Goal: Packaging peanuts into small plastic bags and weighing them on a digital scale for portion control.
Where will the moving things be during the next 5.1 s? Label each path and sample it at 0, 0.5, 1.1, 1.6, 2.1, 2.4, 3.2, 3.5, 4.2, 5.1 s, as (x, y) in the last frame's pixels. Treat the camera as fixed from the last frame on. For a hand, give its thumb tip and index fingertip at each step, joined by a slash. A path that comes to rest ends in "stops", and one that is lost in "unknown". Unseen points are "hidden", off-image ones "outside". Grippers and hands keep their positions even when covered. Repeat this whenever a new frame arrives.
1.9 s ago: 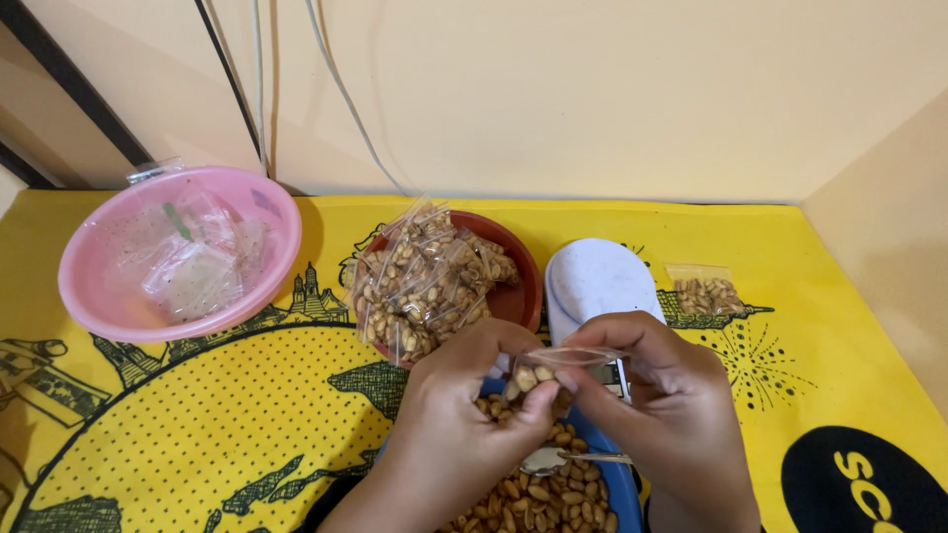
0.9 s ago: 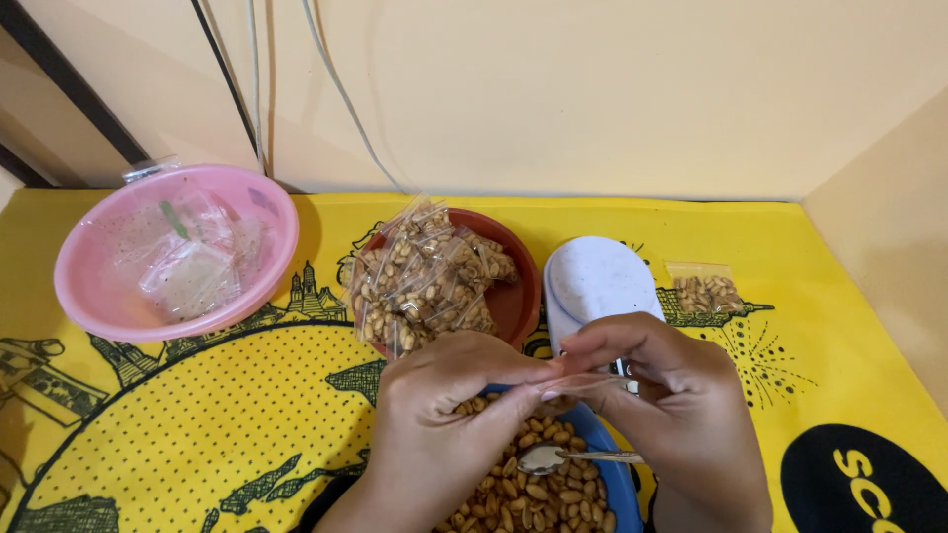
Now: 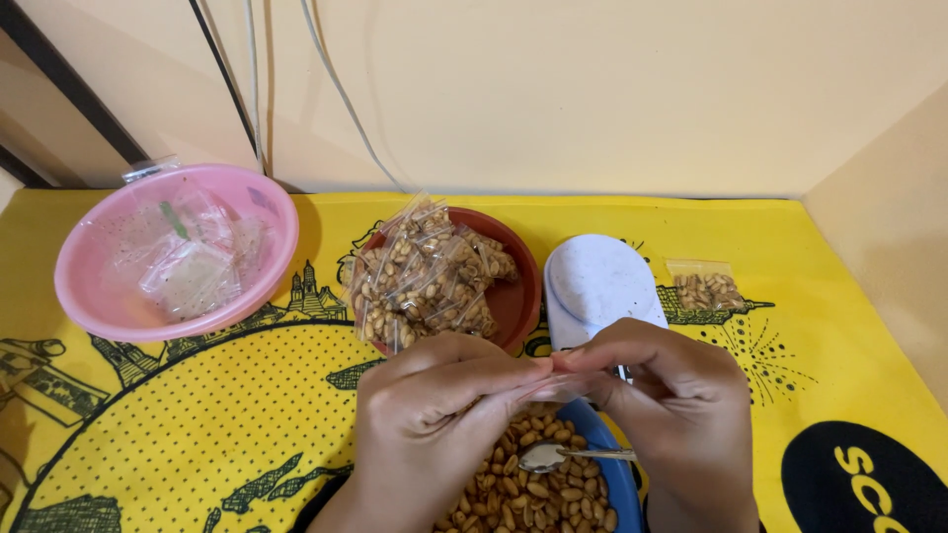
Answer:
small clear bag of peanuts: (554, 389) (556, 390) (555, 387) (554, 379) (552, 374) (550, 403) (546, 403) (542, 403) (563, 381) (542, 367)
left hand: (540, 385)/(542, 365) (547, 387)/(552, 369) (546, 374)/(542, 371) (552, 373)/(550, 367) (541, 374)/(540, 366) (539, 379)/(541, 371) (548, 390)/(538, 385) (533, 379)/(523, 375) (583, 451)/(567, 345) (554, 386)/(545, 363)
right hand: (568, 373)/(573, 367) (558, 383)/(565, 362) (555, 388)/(562, 369) (567, 360)/(575, 353) (576, 344)/(584, 344) (598, 363)/(603, 356) (567, 387)/(569, 384) (574, 393)/(578, 386) (616, 359)/(616, 361) (577, 367)/(580, 356)

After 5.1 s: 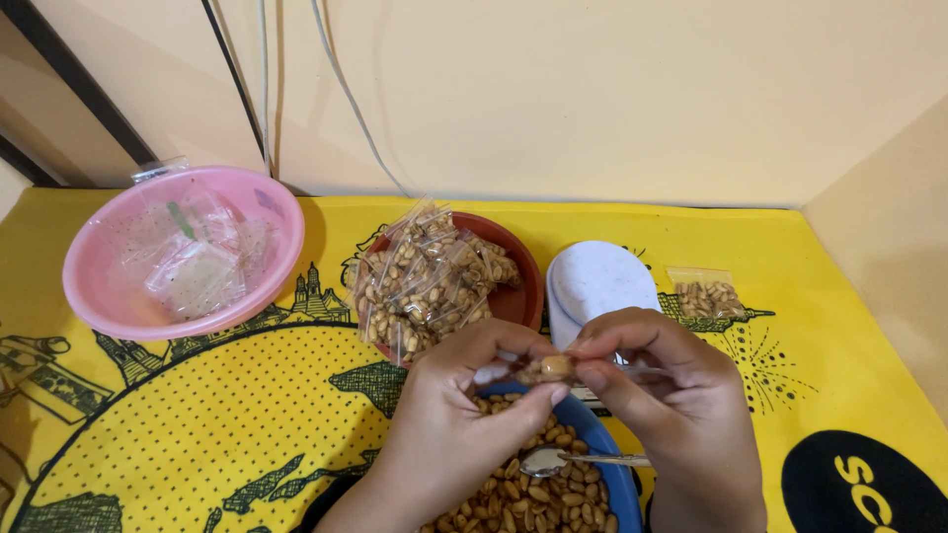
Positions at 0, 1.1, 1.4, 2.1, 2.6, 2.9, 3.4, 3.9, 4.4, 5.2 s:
small clear bag of peanuts: (548, 367) (562, 359) (558, 355) (548, 372) (554, 353) (559, 353) (765, 247) (748, 287) (741, 287) (735, 297)
left hand: (560, 387)/(551, 363) (571, 397)/(549, 329) (562, 380)/(543, 355) (582, 423)/(558, 349) (543, 374)/(526, 362) (543, 375)/(520, 373) (359, 406)/(316, 274) (250, 386)/(247, 297) (254, 392)/(246, 299) (157, 374)/(249, 328)
right hand: (583, 368)/(586, 357) (574, 380)/(591, 332) (586, 374)/(597, 325) (577, 375)/(595, 322) (544, 411)/(562, 317) (543, 398)/(557, 337) (767, 257)/(759, 258) (769, 291)/(768, 290) (762, 283)/(757, 274) (752, 277)/(770, 254)

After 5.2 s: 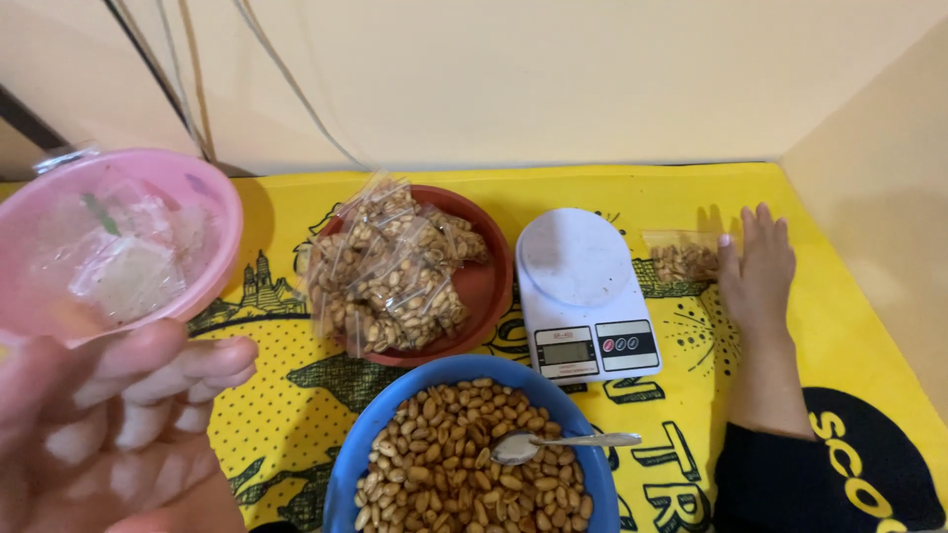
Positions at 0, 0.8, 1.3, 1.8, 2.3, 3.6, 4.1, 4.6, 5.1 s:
small clear bag of peanuts: hidden (460, 235) (501, 321) (484, 370) (497, 365) (496, 394) (501, 481) (469, 510) (478, 513)
metal spoon: (560, 443) (560, 443) (560, 443) (560, 443) (560, 443) (560, 443) (552, 446) (544, 450) (537, 454)
left hand: (31, 414)/(157, 343) outside (442, 367)/(419, 256) (485, 411)/(496, 313) (495, 384)/(483, 337) (494, 403)/(512, 371) (480, 483)/(484, 479) (503, 525)/(478, 442) (490, 516)/(500, 461)
right hand: (728, 236)/(747, 209) (480, 293)/(472, 257) (591, 382)/(525, 352) (565, 368)/(539, 347) (527, 375)/(539, 378) (509, 415)/(513, 416) (508, 457)/(518, 457) (488, 509)/(505, 513) (568, 460)/(567, 440)

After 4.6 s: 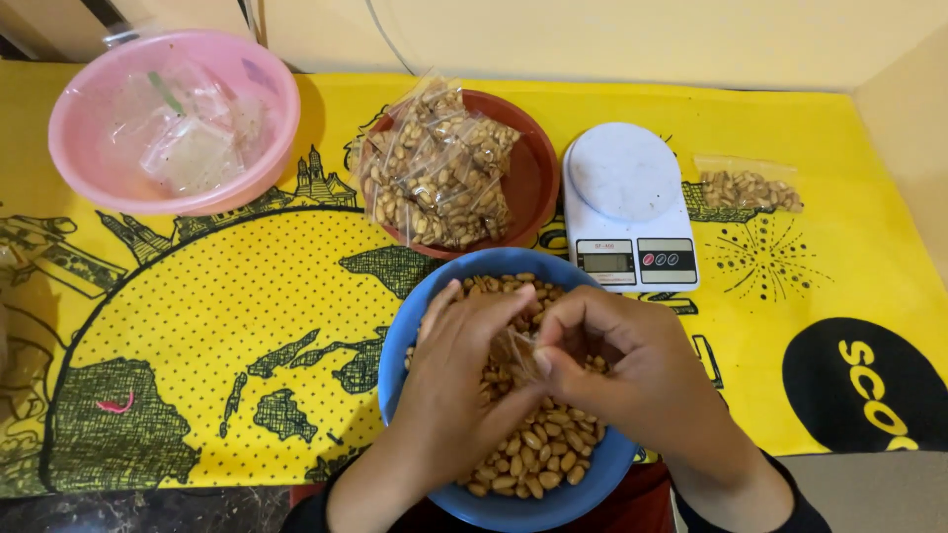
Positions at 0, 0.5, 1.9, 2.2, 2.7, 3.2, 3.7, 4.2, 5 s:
small clear bag of peanuts: (518, 355) (521, 370) (516, 368) (520, 323) (560, 261) (554, 238) (540, 262) (644, 143) (634, 165)
left hand: (547, 373)/(532, 297) (532, 374)/(546, 327) (512, 350)/(497, 357) (517, 346)/(519, 319) (571, 295)/(567, 242) (557, 255)/(562, 234) (547, 280)/(551, 246) (472, 216)/(472, 193) (476, 221)/(483, 204)
right hand: (537, 355)/(552, 360) (606, 338)/(606, 323) (610, 367)/(605, 360) (591, 398)/(583, 387) (588, 258)/(585, 233) (589, 224)/(592, 202) (554, 258)/(559, 245) (666, 138)/(669, 136) (672, 147)/(674, 139)

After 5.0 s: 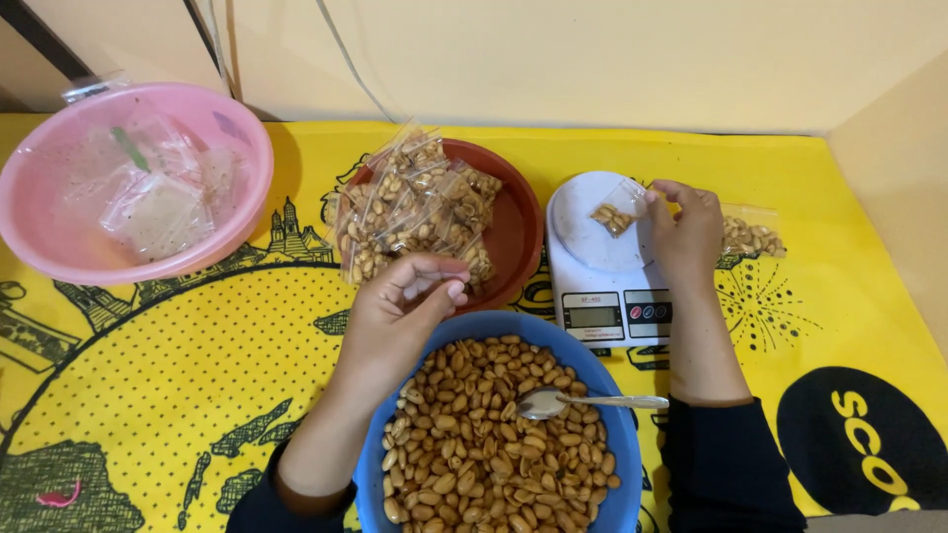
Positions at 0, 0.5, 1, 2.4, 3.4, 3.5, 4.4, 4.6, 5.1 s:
small clear bag of peanuts: (619, 212) (619, 212) (619, 212) (551, 380) (528, 345) (525, 342) (491, 333) (484, 330) (467, 321)
metal spoon: (587, 401) (587, 401) (587, 401) (587, 401) (587, 401) (587, 401) (587, 401) (587, 401) (573, 438)
left hand: (458, 288)/(465, 268) (454, 286)/(461, 268) (454, 284)/(461, 268) (503, 397)/(566, 373) (504, 363)/(534, 342) (502, 358)/(536, 333) (473, 329)/(515, 328) (456, 318)/(513, 314) (430, 301)/(490, 295)
right hand: (656, 196)/(658, 187) (664, 193)/(663, 188) (659, 196)/(654, 192) (567, 416)/(572, 363) (578, 474)/(580, 451) (586, 484)/(595, 460) (685, 438)/(724, 407) (661, 420)/(675, 384) (615, 479)/(614, 439)

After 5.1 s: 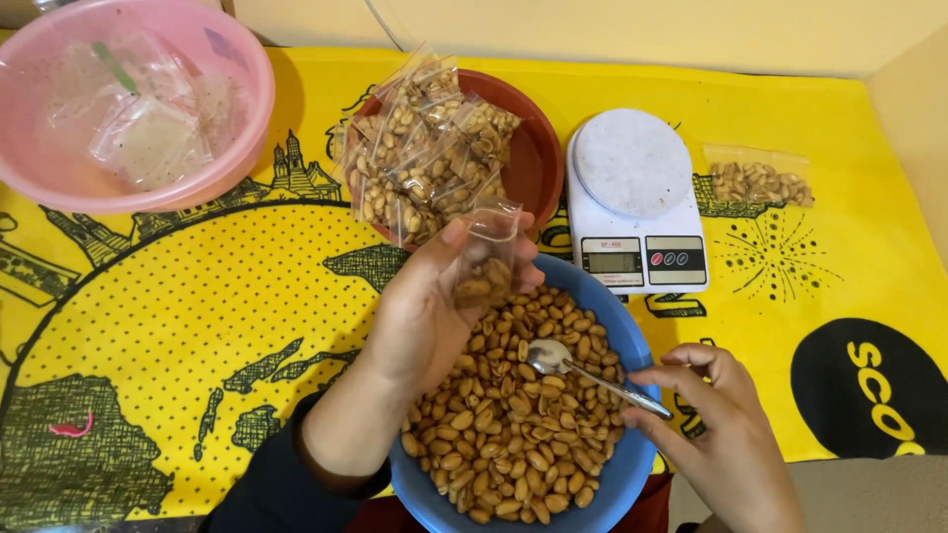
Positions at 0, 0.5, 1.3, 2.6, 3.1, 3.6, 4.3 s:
small clear bag of peanuts: (484, 261) (474, 251) (463, 246) (497, 271) (490, 265) (504, 256) (595, 204)
metal spoon: (592, 378) (604, 371) (540, 303) (596, 222) (630, 262) (596, 305) (605, 308)
left hand: (456, 227)/(518, 225) (435, 218)/(503, 210) (425, 216)/(491, 203) (469, 244)/(535, 242) (456, 228)/(528, 239) (531, 298)/(549, 222) (540, 300)/(486, 173)
right hand: (631, 419)/(632, 381) (686, 375)/(671, 366) (596, 298)/(576, 293) (740, 238)/(716, 224) (741, 252)/(708, 255) (673, 276)/(658, 267) (618, 189)/(619, 193)

